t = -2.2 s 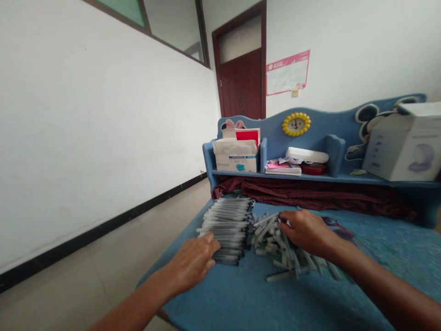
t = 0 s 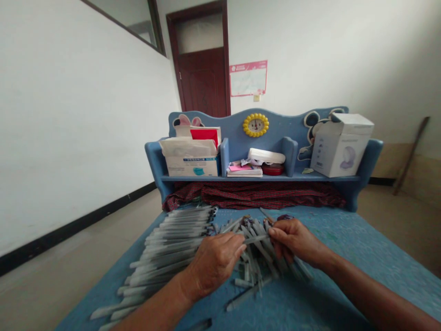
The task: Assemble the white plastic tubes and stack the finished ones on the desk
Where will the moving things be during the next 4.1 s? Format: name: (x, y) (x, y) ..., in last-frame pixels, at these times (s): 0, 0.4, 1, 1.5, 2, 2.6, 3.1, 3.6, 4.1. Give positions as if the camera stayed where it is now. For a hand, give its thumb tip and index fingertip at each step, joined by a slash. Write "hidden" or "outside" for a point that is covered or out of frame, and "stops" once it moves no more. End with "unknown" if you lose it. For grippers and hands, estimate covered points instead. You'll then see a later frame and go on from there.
translucent white pen tube: (254, 239) (254, 239) (253, 238) (254, 238) (256, 241) (254, 237) (249, 234) (232, 225) (234, 225)
left hand: (242, 247)/(243, 249) (243, 247)/(243, 250) (243, 246)/(245, 247) (245, 246)/(247, 246) (246, 249)/(249, 251) (243, 246)/(245, 254) (240, 241)/(242, 246) (226, 229)/(226, 236) (229, 233)/(228, 241)
right hand: (268, 229)/(276, 245) (267, 230)/(274, 244) (266, 230)/(267, 237) (267, 228)/(272, 239) (271, 243)/(273, 235) (272, 231)/(277, 232) (278, 224)/(279, 226) (280, 230)/(280, 236) (271, 241)/(272, 249)

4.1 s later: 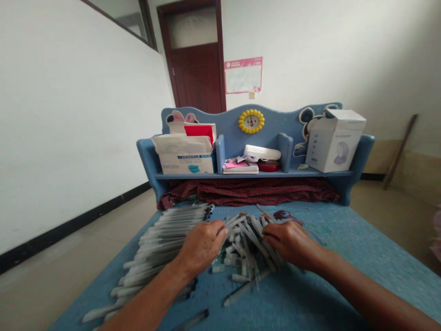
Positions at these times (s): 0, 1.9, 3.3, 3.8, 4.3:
translucent white pen tube: (191, 321) hidden hidden (242, 241) (249, 235)
left hand: (226, 230)/(224, 238) (251, 240)/(243, 251) (222, 226)/(224, 232) (231, 242)/(228, 248) (233, 238)/(229, 251)
right hand: (267, 237)/(269, 244) (328, 231)/(325, 237) outside (261, 242)/(264, 245) (273, 232)/(281, 244)

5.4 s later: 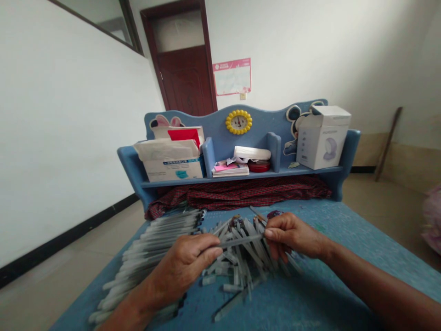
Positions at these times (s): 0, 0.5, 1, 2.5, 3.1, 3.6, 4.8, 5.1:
translucent white pen tube: (241, 241) (241, 240) (240, 240) (240, 238) (242, 239) (217, 229) (241, 249) (236, 262)
left hand: (221, 251)/(222, 259) (222, 250)/(219, 263) (222, 249)/(220, 262) (222, 248)/(218, 264) (220, 248)/(218, 262) (205, 236)/(203, 247) (226, 258)/(222, 273) (234, 275)/(234, 275)
right hand: (264, 233)/(276, 250) (262, 233)/(272, 247) (260, 229)/(270, 244) (262, 231)/(267, 235) (265, 228)/(268, 223) (276, 218)/(274, 218) (256, 251)/(251, 242) (250, 265)/(257, 271)

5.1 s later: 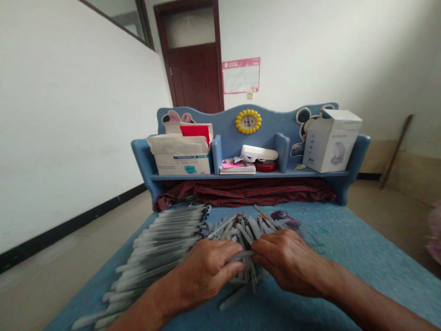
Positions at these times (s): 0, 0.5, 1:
translucent white pen tube: (242, 255) (262, 316) hidden
left hand: (240, 267)/(239, 267) (252, 321)/(238, 324) (188, 270)/(178, 284)
right hand: (256, 258)/(262, 265) (278, 320)/outside (319, 233)/(329, 248)

